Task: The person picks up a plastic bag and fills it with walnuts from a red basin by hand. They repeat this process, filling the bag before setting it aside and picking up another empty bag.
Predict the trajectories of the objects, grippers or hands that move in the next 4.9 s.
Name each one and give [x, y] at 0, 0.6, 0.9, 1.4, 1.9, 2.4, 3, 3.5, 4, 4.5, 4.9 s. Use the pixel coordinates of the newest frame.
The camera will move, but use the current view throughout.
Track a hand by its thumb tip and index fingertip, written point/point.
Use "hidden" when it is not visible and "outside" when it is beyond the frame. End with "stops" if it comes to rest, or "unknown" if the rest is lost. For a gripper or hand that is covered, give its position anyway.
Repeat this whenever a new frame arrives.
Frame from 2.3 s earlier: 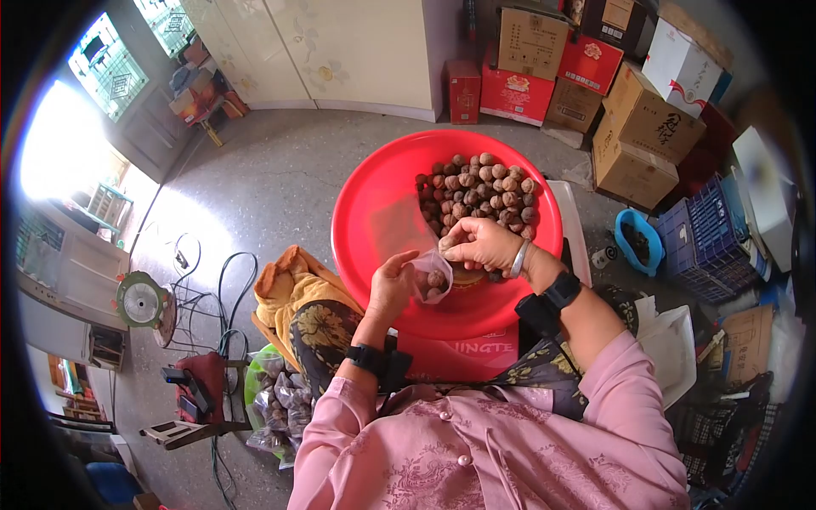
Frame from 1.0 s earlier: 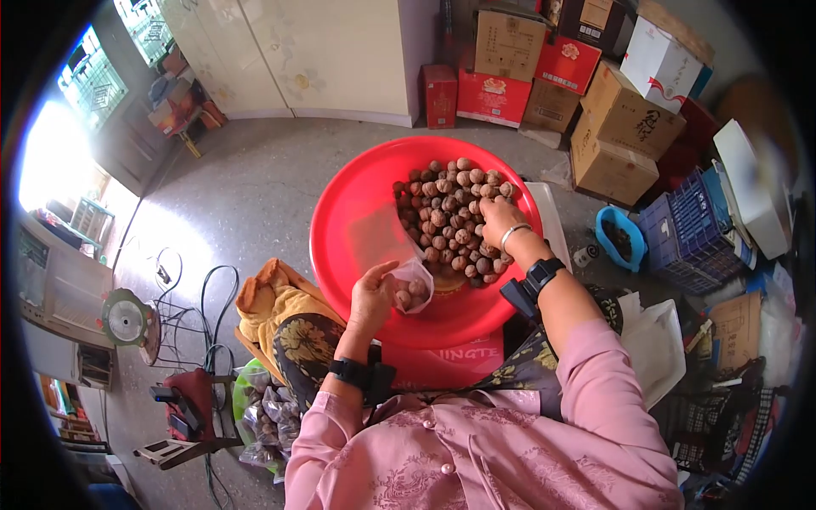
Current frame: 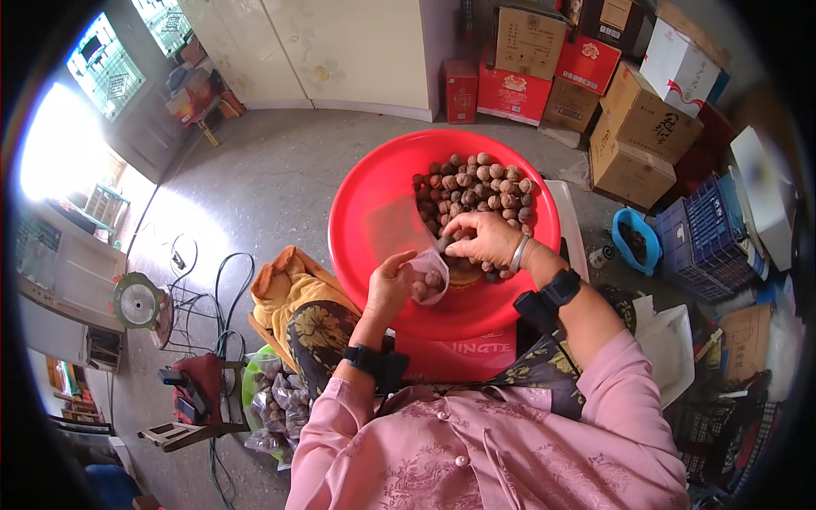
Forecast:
handful of brown walnuts: hidden hidden hidden hidden [477, 258] [461, 242] [454, 241] [458, 244] hidden hidden hidden
right hand: [451, 251]/[449, 240] [450, 248]/[452, 238] [442, 247]/[447, 240] [491, 269]/[492, 260] [491, 266]/[490, 264] [464, 252]/[468, 242] [451, 248]/[446, 234] [453, 255]/[449, 244] [493, 287]/[479, 280] [489, 291]/[474, 285] [481, 302]/[479, 294]

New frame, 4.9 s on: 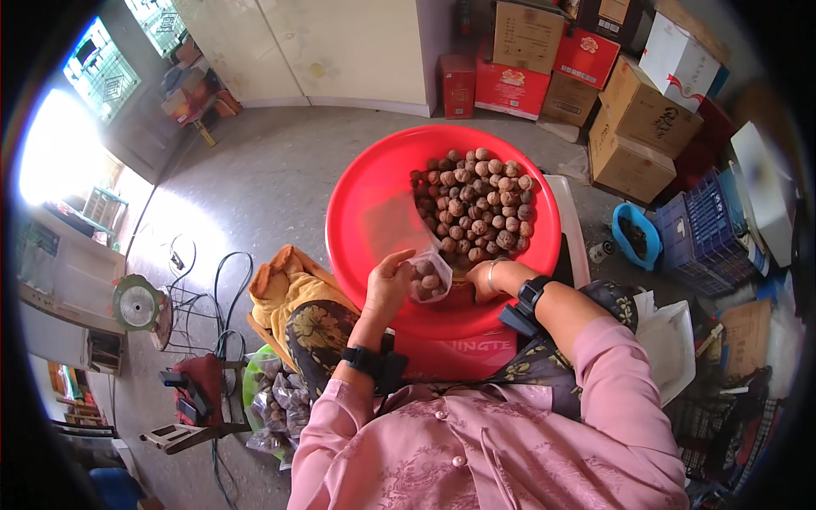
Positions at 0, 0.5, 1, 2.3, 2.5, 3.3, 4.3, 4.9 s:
dark walnut: [464, 273] [447, 252] hidden hidden hidden hidden hidden hidden
left hand: [407, 263]/[413, 254] [406, 261]/[412, 254] [407, 259]/[412, 250] [408, 260]/[412, 250] [407, 263]/[408, 259] [428, 281]/[430, 278] [435, 285]/[435, 264] [434, 288]/[427, 281]
right hand: [481, 300]/[478, 291] [452, 260]/[442, 245] [437, 258]/[439, 255] [445, 264]/[450, 258] [446, 276]/[446, 276] [446, 270]/[442, 269] [457, 270]/[452, 270] [448, 270]/[442, 268]

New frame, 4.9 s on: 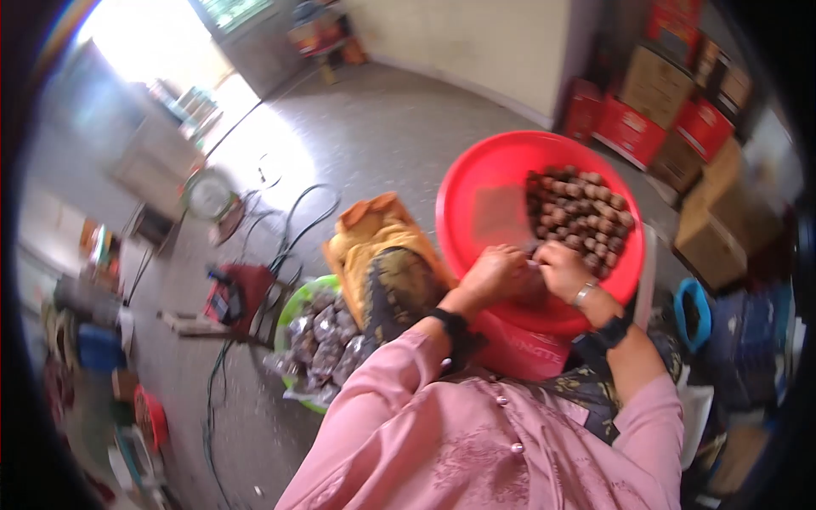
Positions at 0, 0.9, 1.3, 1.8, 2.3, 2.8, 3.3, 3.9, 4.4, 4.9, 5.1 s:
clear plastic bag of walnuts: [528, 278] [290, 275] [289, 372] [306, 355] [311, 319] [316, 313] [303, 313] stops
left hand: [526, 275]/[522, 267] [257, 273]/[260, 277] [253, 367]/[256, 373] [276, 358]/[279, 362] [286, 321]/[290, 325] [291, 317]/[292, 322] [328, 312]/[318, 298] [324, 312]/[312, 298] [332, 317]/[317, 304] [338, 333]/[322, 316] [336, 325]/[326, 311]
right hand: [544, 264]/[539, 261] [526, 278]/[524, 263] [525, 288]/[523, 278] [538, 295]/[534, 291] [541, 295]/[538, 293] [545, 293]/[542, 291] [546, 294]/[543, 293] [545, 290]/[542, 292] [542, 292]/[541, 292] stops

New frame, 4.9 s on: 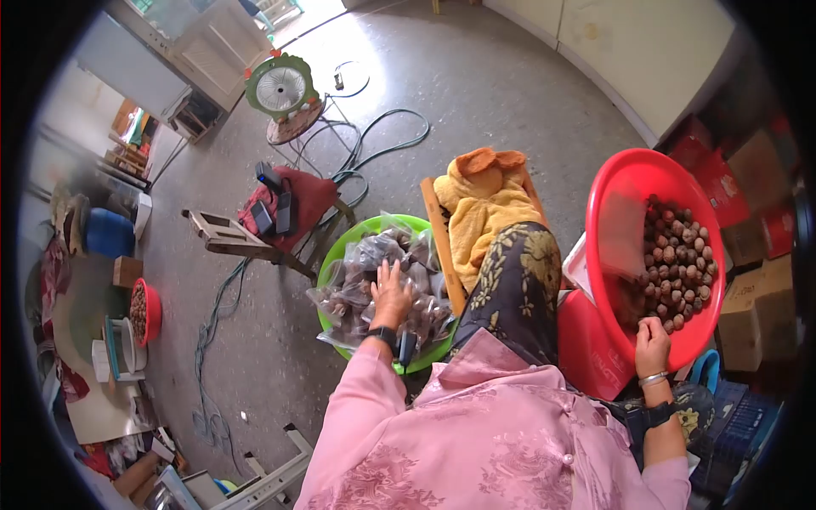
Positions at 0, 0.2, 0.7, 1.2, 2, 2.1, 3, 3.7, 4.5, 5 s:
clear plastic zip bag: hidden hidden [631, 240] [631, 240] [632, 232] [630, 233] [628, 229] [625, 233] [625, 252] [618, 254]
handful of brown walnuts: hidden hidden hidden hidden hidden hidden hidden hidden [647, 323] [628, 316]
left hand: [408, 286]/[395, 262] [413, 279]/[406, 260] [617, 225]/[621, 215] [633, 253]/[637, 246] [635, 272]/[633, 267] [635, 274]/[632, 269] [644, 254]/[636, 255] [637, 269]/[632, 269] [632, 246]/[631, 241] [626, 249]/[628, 246]
right hand: [644, 324]/[642, 324] [643, 324]/[642, 321] [639, 321]/[638, 323] [646, 320]/[647, 315] [637, 277]/[636, 270] [636, 278]/[634, 273] [648, 274]/[646, 271] [646, 269]/[643, 269] [652, 273]/[649, 278] [627, 327]/[621, 308]

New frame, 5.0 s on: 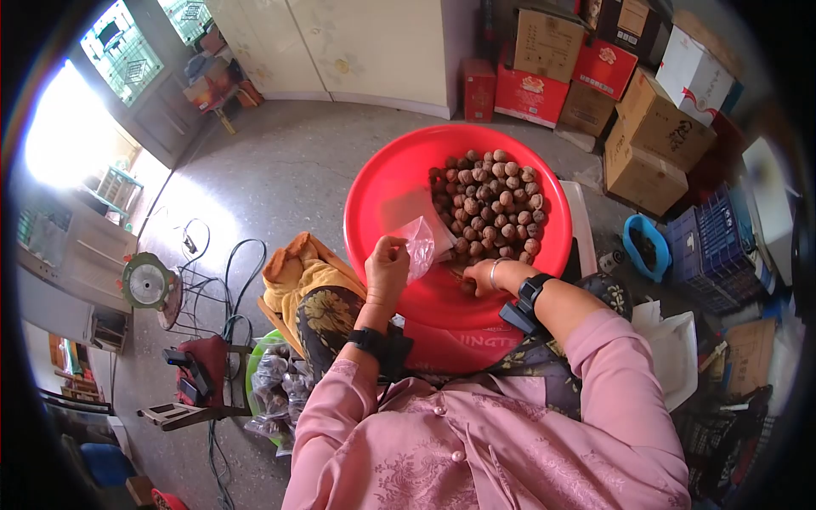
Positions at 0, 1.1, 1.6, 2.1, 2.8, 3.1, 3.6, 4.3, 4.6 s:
clear plastic zip bag: [416, 249] [433, 264] [448, 278] [447, 272] [455, 276] [453, 275] [445, 271] stops
handful of brown walnuts: [469, 286] [451, 269] [459, 265] [466, 262] [462, 255] [460, 252] [457, 247] hidden hidden
left hand: [401, 246]/[402, 242] [421, 251]/[422, 252] [434, 276]/[436, 273] [433, 265]/[435, 263] [443, 268]/[435, 260] [440, 266]/[434, 262] [433, 256]/[435, 254] [427, 256]/[432, 253] [426, 256]/[431, 254]
right hand: [478, 293]/[465, 282] [454, 277]/[445, 264] [462, 297]/[474, 291] [460, 276]/[464, 266] [448, 269]/[466, 271] [444, 264]/[463, 266] [448, 260]/[447, 249] [506, 266]/[500, 261] [504, 270]/[498, 261]

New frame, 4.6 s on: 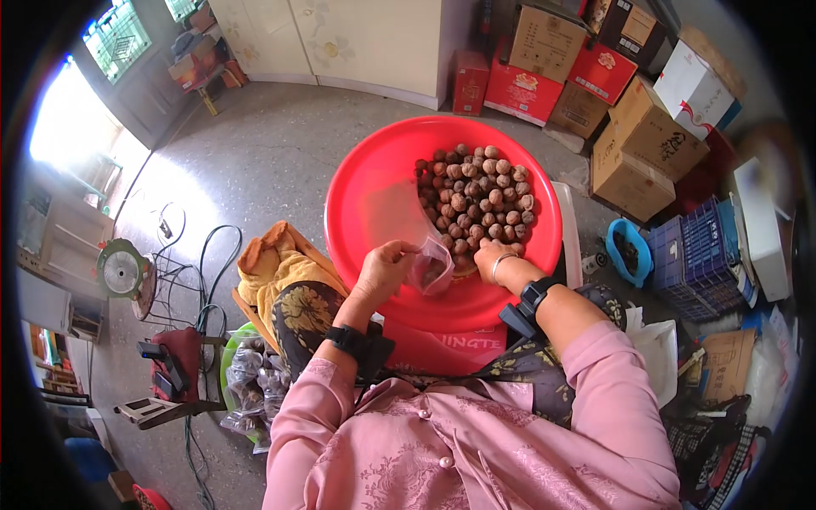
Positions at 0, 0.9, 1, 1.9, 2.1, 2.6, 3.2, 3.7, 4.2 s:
handful of dark walnuts: hidden [466, 281] [461, 281] [441, 295] [445, 297] [436, 258] [440, 242] [443, 230] hidden
right hand: [489, 270]/[483, 260] [482, 282]/[475, 272] [474, 289]/[464, 272] [442, 308]/[434, 291] [446, 306]/[445, 295] [440, 267]/[430, 254] [442, 241]/[441, 242] [438, 230]/[443, 237] [441, 243]/[445, 237]

